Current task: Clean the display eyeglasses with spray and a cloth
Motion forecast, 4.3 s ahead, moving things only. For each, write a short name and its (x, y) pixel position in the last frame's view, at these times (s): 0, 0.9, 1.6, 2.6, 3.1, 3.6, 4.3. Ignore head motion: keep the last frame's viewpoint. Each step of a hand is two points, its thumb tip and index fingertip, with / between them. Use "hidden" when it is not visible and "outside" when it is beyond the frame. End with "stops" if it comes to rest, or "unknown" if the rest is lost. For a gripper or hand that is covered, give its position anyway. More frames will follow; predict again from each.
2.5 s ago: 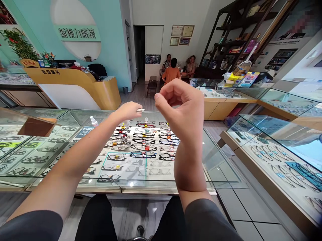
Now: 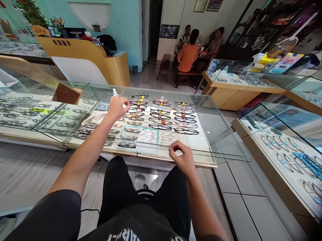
clear-framed eyeglasses with dark temples: hidden (136, 115) (158, 93) (156, 96) (159, 97) (161, 99) (156, 95)
left hand: (128, 105)/(127, 107) (134, 115)/(132, 116) (158, 93)/(155, 95) (156, 97)/(154, 98) (158, 101)/(156, 101) (161, 103)/(159, 103) (156, 98)/(154, 98)
right hand: (170, 149)/(172, 153) (162, 103)/(164, 105) (159, 99)/(160, 102) (166, 95)/(167, 98) (167, 95)/(175, 88) (163, 100)/(174, 86) (168, 102)/(169, 91)

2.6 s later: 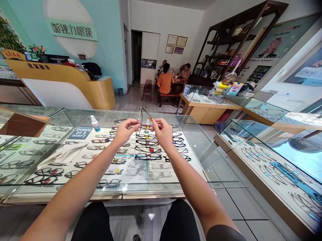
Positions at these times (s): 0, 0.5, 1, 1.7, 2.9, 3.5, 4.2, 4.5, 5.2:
clear-framed eyeglasses with dark temples: (141, 123) (144, 124) (147, 125) (141, 121) (143, 124) (150, 121) (151, 121) (152, 118) (143, 123)
small spray bottle: (95, 124) (95, 124) (95, 124) (95, 124) (95, 124) (94, 123) (93, 122) (101, 122) (126, 125)
left hand: (141, 125)/(139, 125) (144, 128)/(142, 127) (147, 131)/(144, 130) (141, 126)/(139, 125) (143, 127)/(143, 128) (93, 110)/(94, 111) (102, 124)/(95, 120) unknown
right hand: (152, 122)/(152, 124) (153, 121)/(160, 114) (148, 126)/(158, 113) (154, 128)/(154, 117) (139, 133)/(138, 126) (143, 130)/(141, 123) (145, 128)/(142, 123) (147, 126)/(143, 122) (140, 130)/(135, 134)

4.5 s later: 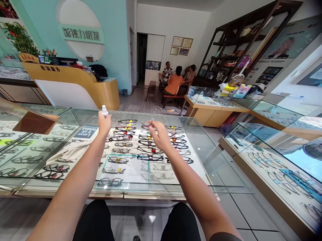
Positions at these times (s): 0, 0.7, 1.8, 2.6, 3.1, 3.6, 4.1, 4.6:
clear-framed eyeglasses with dark temples: (155, 118) (147, 123) (151, 123) (152, 122) (154, 123) (154, 122) stops
cream cleaning cloth: (69, 151) (69, 151) (69, 151) (69, 151) (69, 151) (69, 151) (69, 153) (112, 127)
small spray bottle: (105, 122) (130, 125) (136, 129) (100, 118) (100, 121) stops
right hand: (150, 127)/(146, 123) (143, 130)/(138, 134) (151, 124)/(144, 126) (152, 123)/(146, 124) (153, 123)/(147, 124) (155, 122)/(147, 123) stops

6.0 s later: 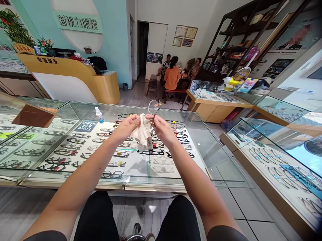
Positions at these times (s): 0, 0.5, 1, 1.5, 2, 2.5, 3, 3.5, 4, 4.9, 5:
clear-framed eyeglasses with dark temples: (153, 114) (153, 114) (150, 115) (151, 115) (151, 116) (148, 122) (143, 128) (145, 128) stops
cream cleaning cloth: (143, 132) (146, 133) (146, 135) (145, 135) (144, 133) (140, 127) (137, 126) (139, 128) stops
left hand: (143, 119)/(140, 123) (151, 127)/(151, 124) (154, 128)/(150, 126) (149, 125)/(149, 130) (146, 121)/(148, 125) (136, 113)/(142, 121) (142, 119)/(141, 123) (147, 129)/(142, 121) (141, 116)/(139, 122) (147, 127)/(140, 121) (147, 126)/(140, 122)
right hand: (154, 118)/(145, 119) (152, 119)/(143, 119) (149, 121)/(140, 119) (150, 120)/(144, 121) (148, 122)/(143, 124) (151, 121)/(146, 123) (145, 127)/(143, 133) (145, 128)/(144, 134) (142, 130)/(145, 136) (145, 127)/(141, 133) (145, 127)/(141, 133)

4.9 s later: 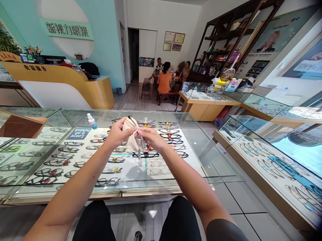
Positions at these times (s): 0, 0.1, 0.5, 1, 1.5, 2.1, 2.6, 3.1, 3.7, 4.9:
clear-framed eyeglasses with dark temples: (137, 134) (137, 134) (137, 135) (138, 132) (136, 134) (137, 132) (135, 130) (142, 121) (148, 117) (148, 119)
cream cleaning cloth: (132, 134) (131, 134) (130, 133) (133, 132) (129, 133) (131, 132) (126, 131) (103, 126) (82, 135) (64, 162)
left hand: (140, 131)/(133, 125) (140, 130)/(133, 126) (133, 119)/(131, 127) (137, 128)/(136, 124) (136, 123)/(132, 126) (138, 128)/(134, 124) (123, 115)/(125, 123) (109, 112)/(104, 116) (91, 125)/(87, 128) (148, 121)/(151, 105)
right hand: (137, 131)/(134, 137) (137, 131)/(134, 137) (135, 133)/(134, 138) (139, 129)/(137, 135) (135, 133)/(134, 139) (138, 129)/(136, 136) (136, 131)/(134, 138) (146, 122)/(142, 128) (153, 117)/(148, 123) (153, 119)/(148, 126)

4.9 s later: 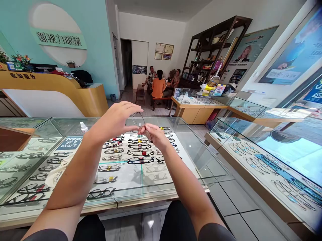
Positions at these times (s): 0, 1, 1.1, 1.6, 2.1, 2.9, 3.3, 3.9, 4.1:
clear-framed eyeglasses with dark temples: (141, 125) (127, 98) (128, 98) (131, 93) (133, 90) stops
left hand: (142, 128)/(144, 112) (124, 106)/(109, 87) (125, 106)/(109, 87) (126, 105)/(111, 86) (126, 98)/(107, 85) (124, 97)/(111, 83) (124, 97)/(110, 86) (126, 98)/(107, 85) (126, 98)/(107, 85)
right hand: (145, 126)/(142, 133) (140, 109)/(144, 88) (138, 110)/(143, 88) (143, 102)/(149, 87) (146, 100)/(154, 83) (150, 98)/(156, 83) (151, 99)/(155, 82) (150, 98)/(153, 85) (151, 98)/(152, 85)

